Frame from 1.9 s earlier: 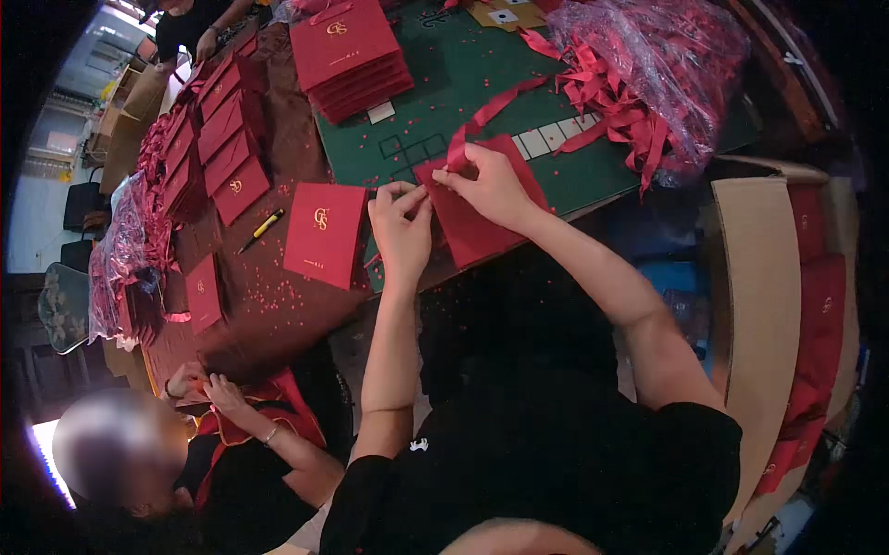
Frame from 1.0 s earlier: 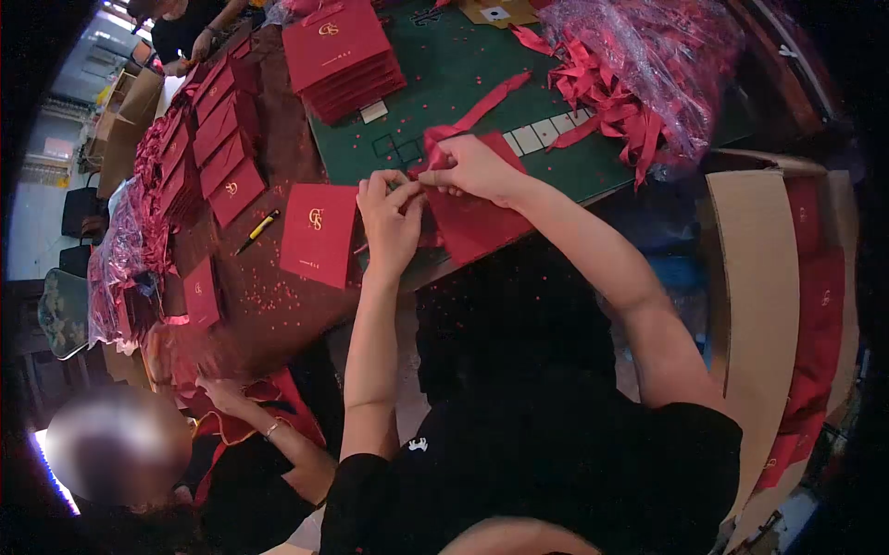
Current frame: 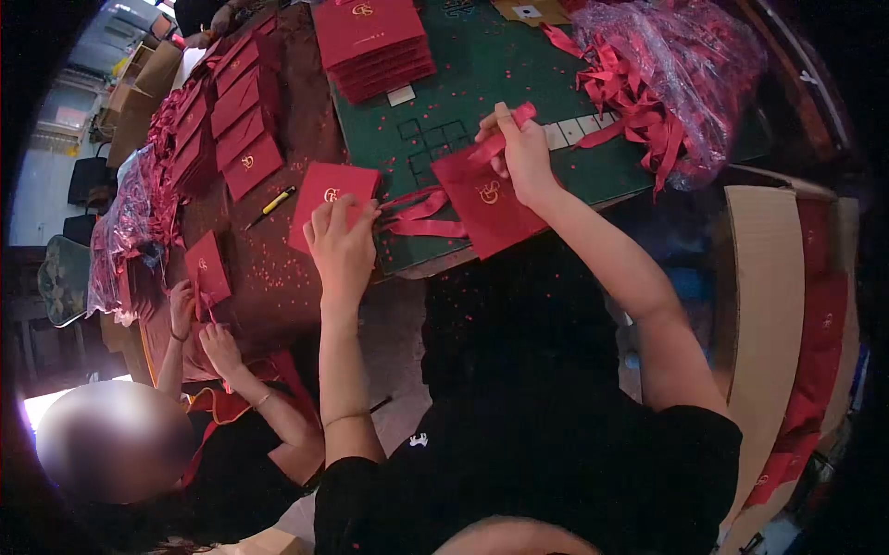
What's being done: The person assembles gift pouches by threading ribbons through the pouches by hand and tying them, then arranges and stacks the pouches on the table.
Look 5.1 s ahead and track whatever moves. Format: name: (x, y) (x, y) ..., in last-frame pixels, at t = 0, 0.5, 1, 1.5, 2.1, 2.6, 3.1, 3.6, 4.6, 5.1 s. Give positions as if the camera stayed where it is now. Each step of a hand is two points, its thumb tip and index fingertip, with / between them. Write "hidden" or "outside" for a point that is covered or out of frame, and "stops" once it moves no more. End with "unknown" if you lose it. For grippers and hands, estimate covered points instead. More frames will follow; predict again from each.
red gift pouch with gold logo: (492, 198) (498, 188) (499, 189) (496, 188) (498, 184) (497, 182) (427, 183) (375, 103) (363, 17) (364, 21)
red gift pouch with gold logo: (333, 205) (333, 205) (333, 205) (333, 205) (333, 205) (333, 205) (333, 205) (333, 205) (339, 211) (365, 231)
red satin ribbon: (486, 150) (494, 148) (494, 191) (470, 192) (468, 191) (460, 193) (429, 211) (356, 145) outside outside
left hand: (368, 220)/(372, 203) (468, 239)/(454, 198) (469, 237)/(449, 194) (464, 243)/(459, 223) (466, 241)/(465, 227) (467, 239)/(469, 225) (395, 256)/(386, 245) (285, 262)/(279, 262) (317, 229)/(289, 222) (303, 245)/(283, 231)
right hand: (498, 106)/(484, 127) (569, 87)/(543, 92) (538, 152)/(508, 156) (490, 218)/(494, 219) (490, 228)/(503, 225) (483, 229)/(494, 224) (502, 177)/(473, 155) (440, 76)/(408, 62) (384, 5)/outside (389, 168)/(395, 151)

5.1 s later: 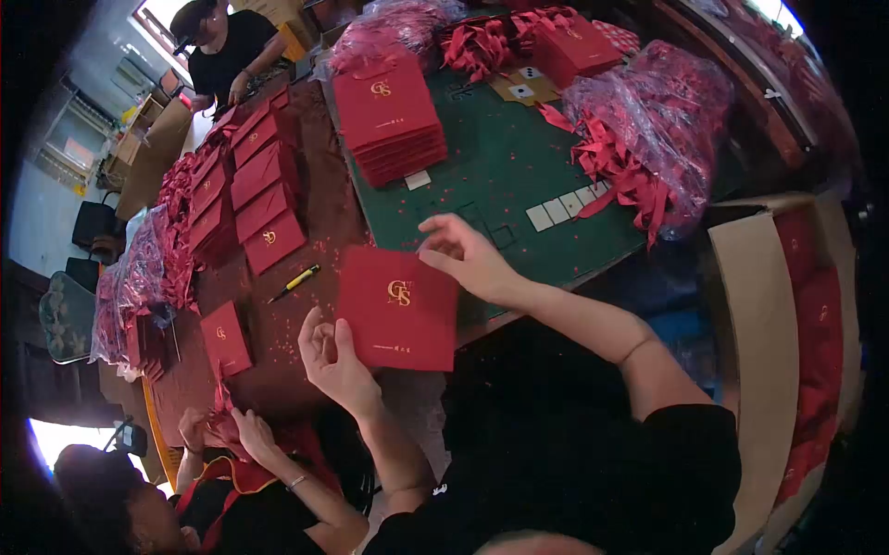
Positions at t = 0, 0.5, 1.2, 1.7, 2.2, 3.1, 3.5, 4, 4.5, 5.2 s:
red gift pouch with gold logo: (397, 308) (489, 258) (488, 277) (487, 300) (483, 302) (477, 299) (480, 298) (482, 297) (483, 297) (479, 285)
red satin ribbon: hidden hidden hidden hidden (590, 166) (513, 201) (513, 234) (521, 229) (514, 229) (493, 220)
left hand: (342, 320)/(322, 306) (465, 272)/(449, 248) (477, 274)/(438, 249) (440, 292)/(427, 273) (434, 297)/(424, 283) (431, 289)/(426, 283) (431, 292)/(425, 280) (432, 291)/(427, 279) (434, 293)/(426, 277) (430, 290)/(421, 274)
right hand: (422, 251)/(423, 234) (534, 206)/(533, 201) (601, 176)/(586, 161) (593, 170)/(585, 163) (559, 159)/(555, 152) (454, 270)/(450, 262) (447, 290)/(447, 279) (448, 292)/(451, 283) (440, 280)/(444, 277) (436, 284)/(445, 270)

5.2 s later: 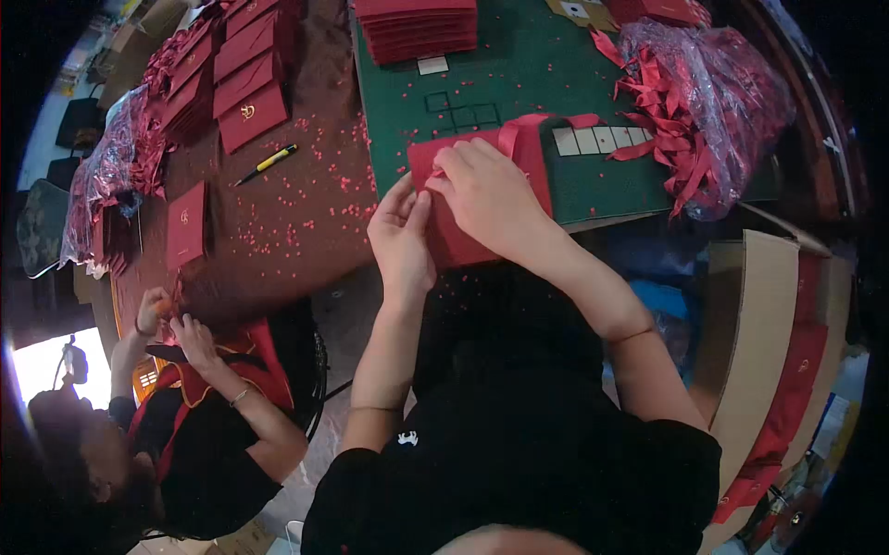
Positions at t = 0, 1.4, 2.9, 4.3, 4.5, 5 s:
red satin ribbon: (517, 128) (419, 185) (490, 146) (485, 160) (484, 160) (461, 180)
left hand: (422, 192)/(415, 171) (248, 377)/(165, 415) (443, 240)/(442, 213) (450, 248)/(455, 232) (450, 247)/(456, 233) (414, 248)/(412, 247)
right hand: (432, 186)/(446, 172) (474, 174)/(464, 162) (488, 216)/(484, 207) (469, 241)/(476, 234) (467, 243)/(476, 231) (474, 203)/(482, 200)

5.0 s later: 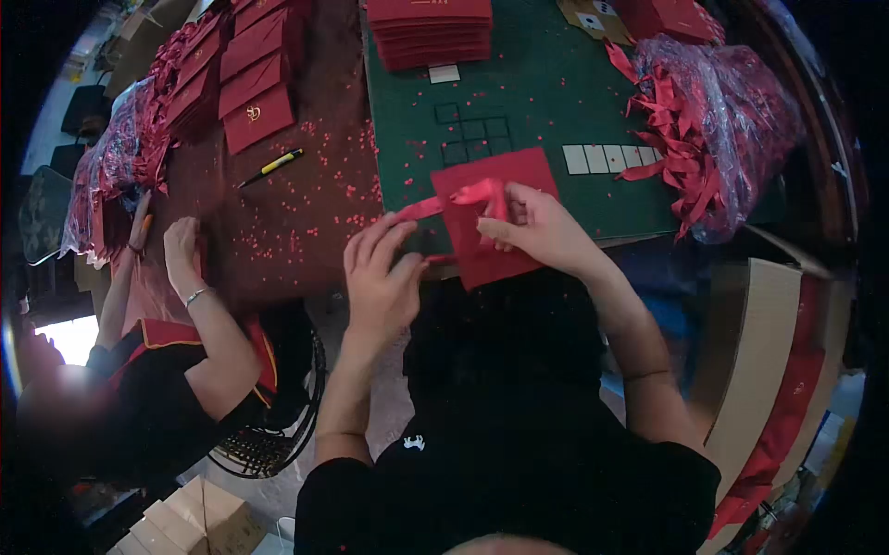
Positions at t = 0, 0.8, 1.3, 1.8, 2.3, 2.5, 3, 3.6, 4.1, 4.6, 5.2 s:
red satin ribbon: (468, 196) (443, 216) (419, 202) hidden hidden hidden hidden hidden (423, 264) (419, 265) hidden
red satin ribbon: hidden (640, 172) (640, 172) (651, 172) (589, 209) (581, 205) (581, 204) (580, 199) (502, 197) (495, 198) (502, 194)
left hand: (418, 264)/(416, 262) (365, 265)/(361, 262) (391, 224)/(362, 178) (421, 194)/(420, 167) (430, 206)/(424, 183) (432, 205)/(429, 189) (424, 213)/(436, 189) (429, 206)/(439, 192) (374, 219)/(374, 209) (358, 225)/(356, 217) (438, 248)/(430, 203)
right hand: (481, 222)/(489, 218) (522, 271)/(513, 224) (528, 161)/(535, 127) (627, 183)/(625, 173) (466, 179)/(471, 171) (466, 191)/(473, 186) (455, 193)/(462, 191) (454, 198)/(462, 192) (456, 207)/(465, 192) (448, 207)/(461, 193) (447, 200)/(452, 188)

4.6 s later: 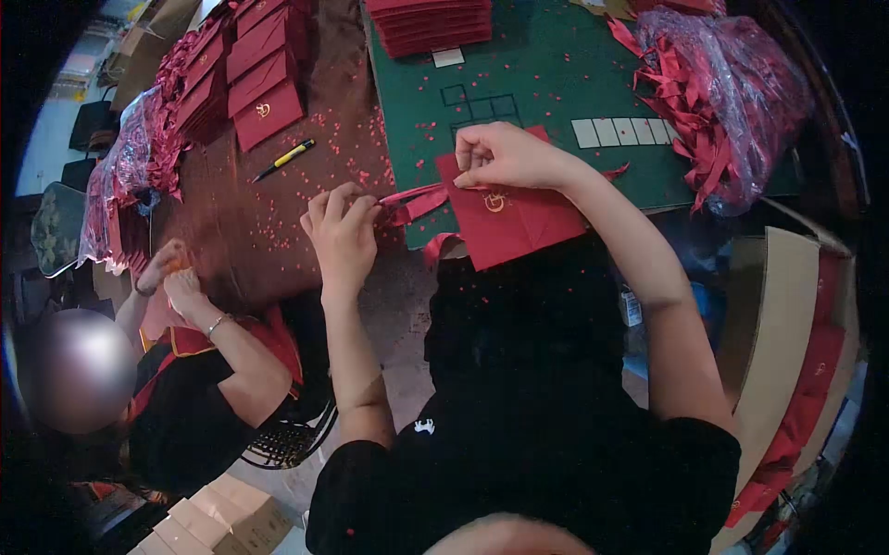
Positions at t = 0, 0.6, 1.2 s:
red gift pouch with gold logo: (511, 198) (509, 202) (521, 169)
red satin ribbon: (507, 175) (513, 170) (518, 216)
left hand: (372, 209)/(369, 201) (451, 225)/(441, 181) (473, 201)/(460, 163)
right hand: (459, 185)/(472, 171) (458, 178)/(463, 166) (566, 286)/(569, 293)

